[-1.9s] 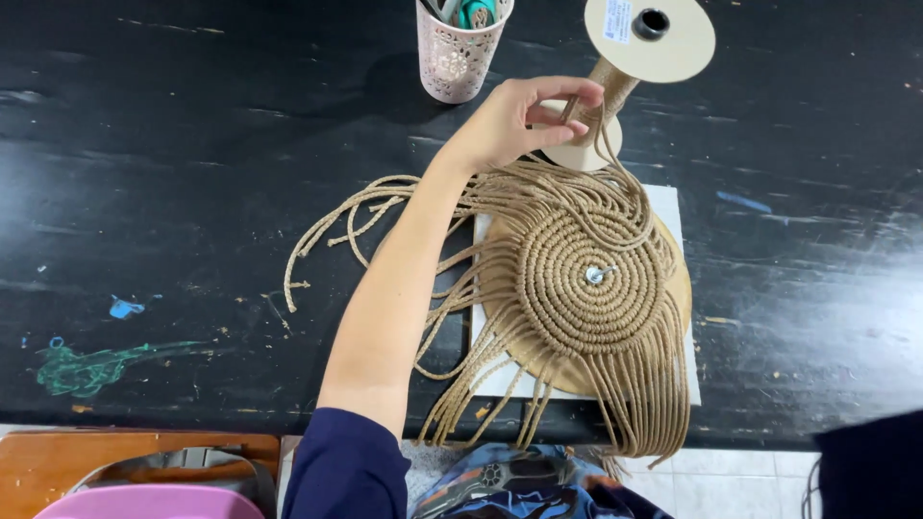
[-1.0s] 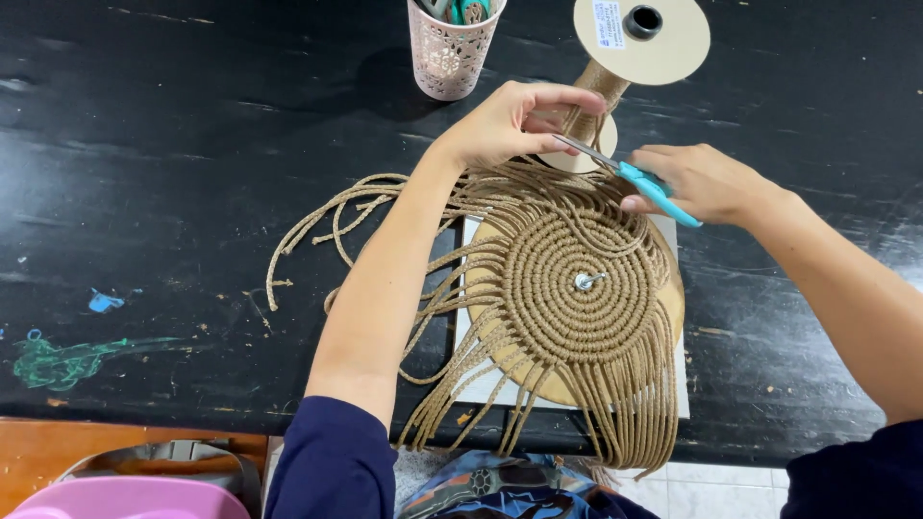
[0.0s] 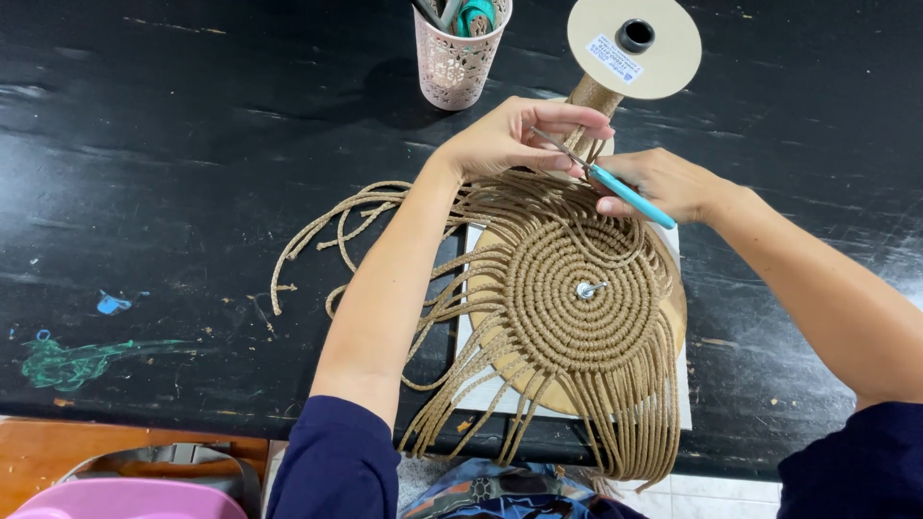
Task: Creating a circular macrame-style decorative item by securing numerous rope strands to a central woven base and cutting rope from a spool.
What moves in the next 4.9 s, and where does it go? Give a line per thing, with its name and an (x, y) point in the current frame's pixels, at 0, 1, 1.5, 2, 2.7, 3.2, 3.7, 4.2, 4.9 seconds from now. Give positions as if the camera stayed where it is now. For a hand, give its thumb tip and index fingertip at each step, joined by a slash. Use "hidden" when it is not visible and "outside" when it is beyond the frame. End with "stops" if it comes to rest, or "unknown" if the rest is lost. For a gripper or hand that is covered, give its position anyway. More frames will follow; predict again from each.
turquoise-handled scissors: (606, 177) (549, 88) (502, 16) (502, 16) (502, 16) (502, 16) hidden hidden hidden
length of tan rope: (591, 143) (581, 155) (580, 154) (606, 153) (470, 144) (395, 292) outside (516, 472) (600, 478)
left hand: (571, 166)/(605, 127) (575, 184)/(605, 133) (577, 160)/(606, 129) (593, 101)/(621, 107) (488, 136)/(513, 134) (390, 266)/(416, 253) outside/(631, 482) (282, 507)/(313, 486) (568, 460)/(588, 458)

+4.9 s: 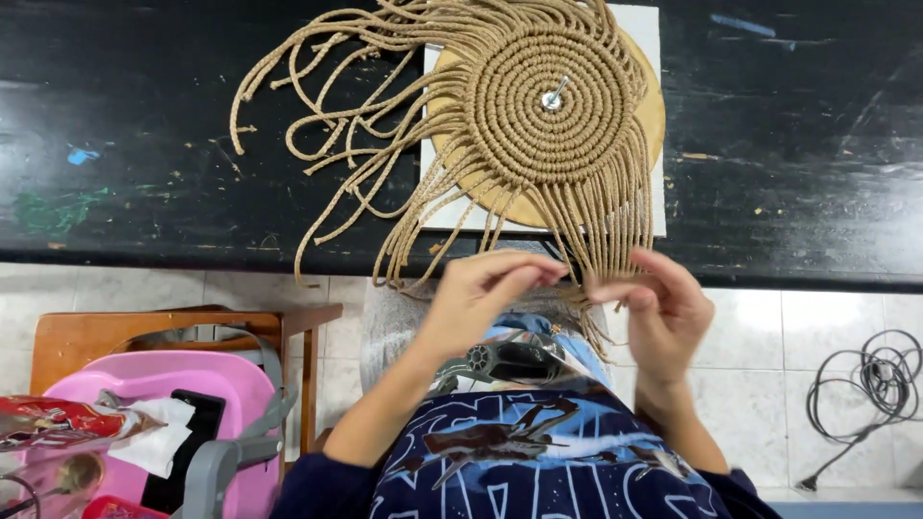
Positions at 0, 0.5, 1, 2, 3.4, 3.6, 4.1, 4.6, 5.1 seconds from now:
length of tan rope: (574, 293) (569, 265) (532, 288) (523, 298) (515, 237) (512, 237) (512, 238) (509, 241) (505, 244)
left hand: (539, 274)/(559, 269) (573, 272)/(590, 264) (538, 267)/(549, 258) (509, 311)/(532, 273) (544, 194)/(541, 219) (540, 189)/(549, 206) (549, 197)/(551, 204) (542, 209)/(545, 221) (541, 202)/(545, 214)
right hand: (638, 287)/(629, 252) (589, 252)/(600, 203) (520, 331)/(526, 258) (555, 309)/(533, 306) (553, 216)/(559, 208) (559, 181)/(565, 173) (544, 204)/(544, 194) (556, 198)/(546, 198) (549, 194)/(553, 192)

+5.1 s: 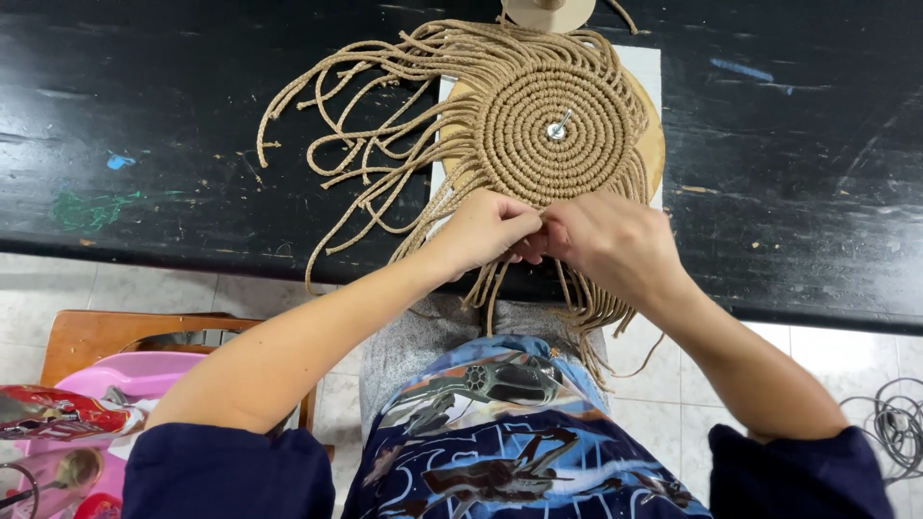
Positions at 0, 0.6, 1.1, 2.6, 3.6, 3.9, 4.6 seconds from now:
length of tan rope: (511, 265) (518, 259) (520, 257) (536, 273) (521, 268) stops
left hand: (547, 227)/(551, 240) (559, 218)/(558, 233) (559, 214)/(558, 231) (559, 246)/(567, 232) (550, 229)/(557, 227) (553, 226)/(559, 225) (559, 225)/(562, 225)
right hand: (555, 220)/(558, 219) (548, 228)/(549, 226) (510, 402)/(489, 366) (515, 308)/(493, 320) (554, 254)/(563, 220) (561, 235)/(566, 229) (540, 278)/(538, 267)

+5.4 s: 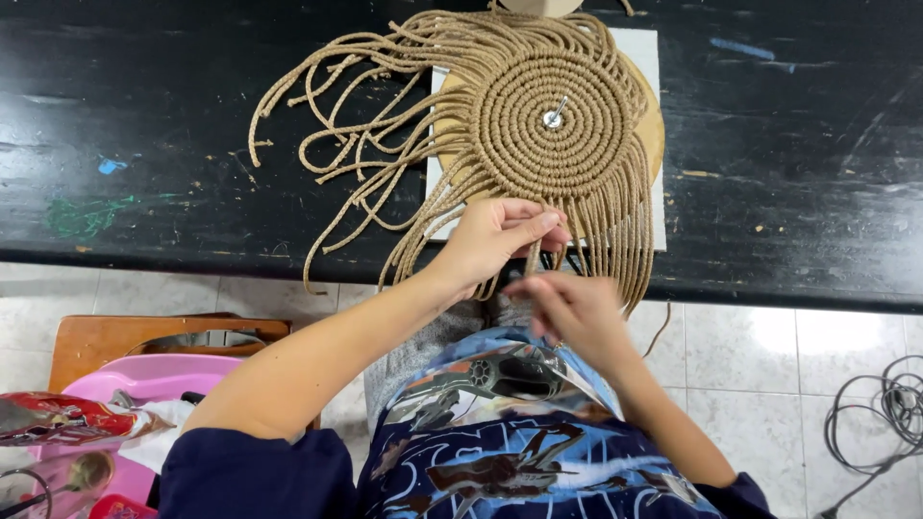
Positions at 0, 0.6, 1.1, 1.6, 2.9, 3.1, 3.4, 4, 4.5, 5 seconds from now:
left hand: (559, 215)/(564, 216) (546, 239)/(548, 213) (577, 220)/(577, 207) (557, 205)/(557, 202) (566, 265)/(551, 229) (558, 272)/(564, 240) (572, 286)/(588, 286) (576, 228)/(566, 206) (564, 242)/(549, 222) (546, 285)/(521, 242)
right hand: (527, 277)/(512, 292) (585, 231)/(580, 211) (583, 216)/(581, 211) (585, 206)/(586, 208) (570, 258)/(586, 255) (557, 265)/(565, 257) (580, 236)/(562, 234) (583, 215)/(594, 207) (574, 231)/(572, 229) (568, 229)/(567, 230)

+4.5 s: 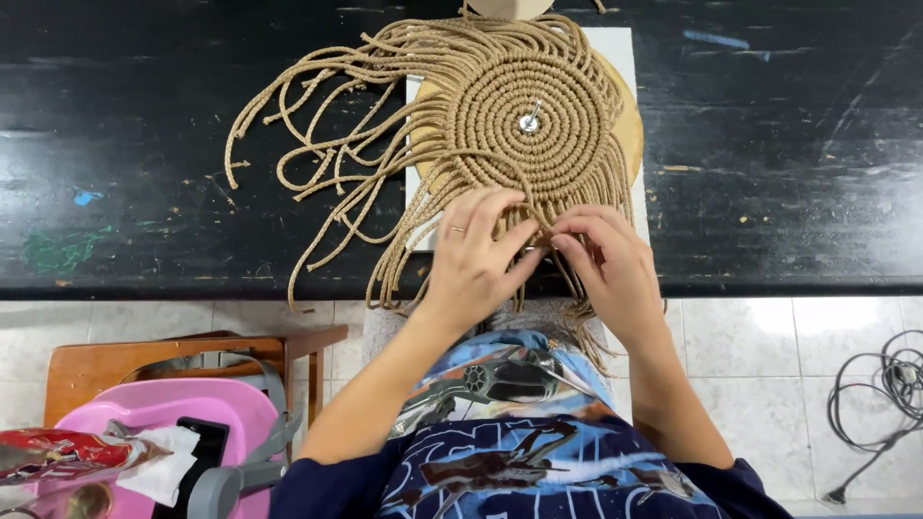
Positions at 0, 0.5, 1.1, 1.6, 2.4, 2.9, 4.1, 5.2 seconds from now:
left hand: (547, 243)/(531, 224) (532, 287)/(504, 246) (504, 208)/(514, 206) (505, 224)/(501, 227) (566, 192)/(559, 185) (546, 201)/(544, 188) (519, 224)/(518, 217) (521, 257)/(508, 266)
right hand: (557, 232)/(556, 229) (551, 230)/(550, 231) (564, 233)/(573, 204) (543, 205)/(540, 194) (540, 220)/(574, 187) (555, 216)/(557, 210) (559, 207)/(544, 201) (540, 205)/(534, 203)

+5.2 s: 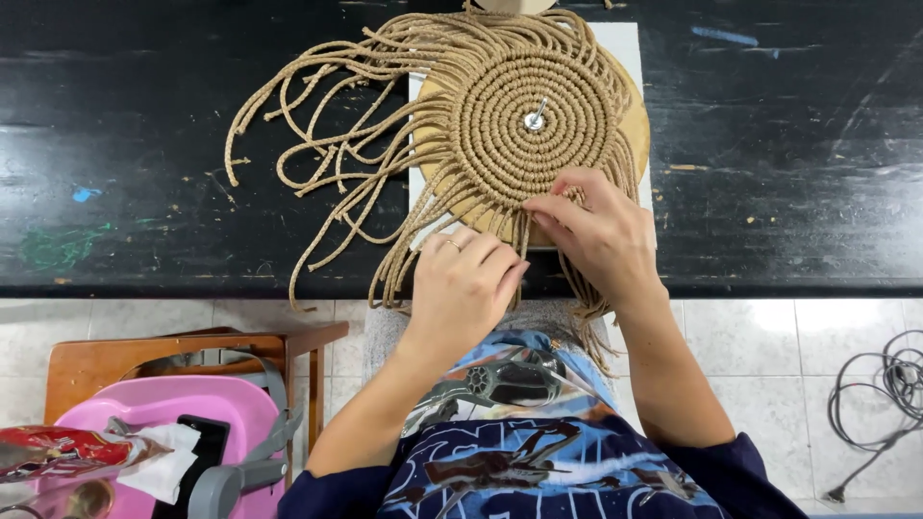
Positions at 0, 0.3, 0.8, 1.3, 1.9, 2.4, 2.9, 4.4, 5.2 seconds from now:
left hand: (523, 258)/(510, 267) (537, 206)/(520, 192) (543, 275)/(531, 227) (554, 272)/(553, 237) (522, 134)/(518, 111) (553, 230)/(542, 219) (549, 299)/(520, 278) (562, 197)/(566, 181) (553, 230)/(548, 207)
right hand: (542, 205)/(537, 204) (552, 221)/(574, 204) (563, 253)/(581, 259) (557, 249)/(566, 243) (582, 212)/(585, 199) (564, 228)/(567, 221) (564, 221)/(570, 221) (587, 192)/(569, 206) (568, 214)/(572, 211)

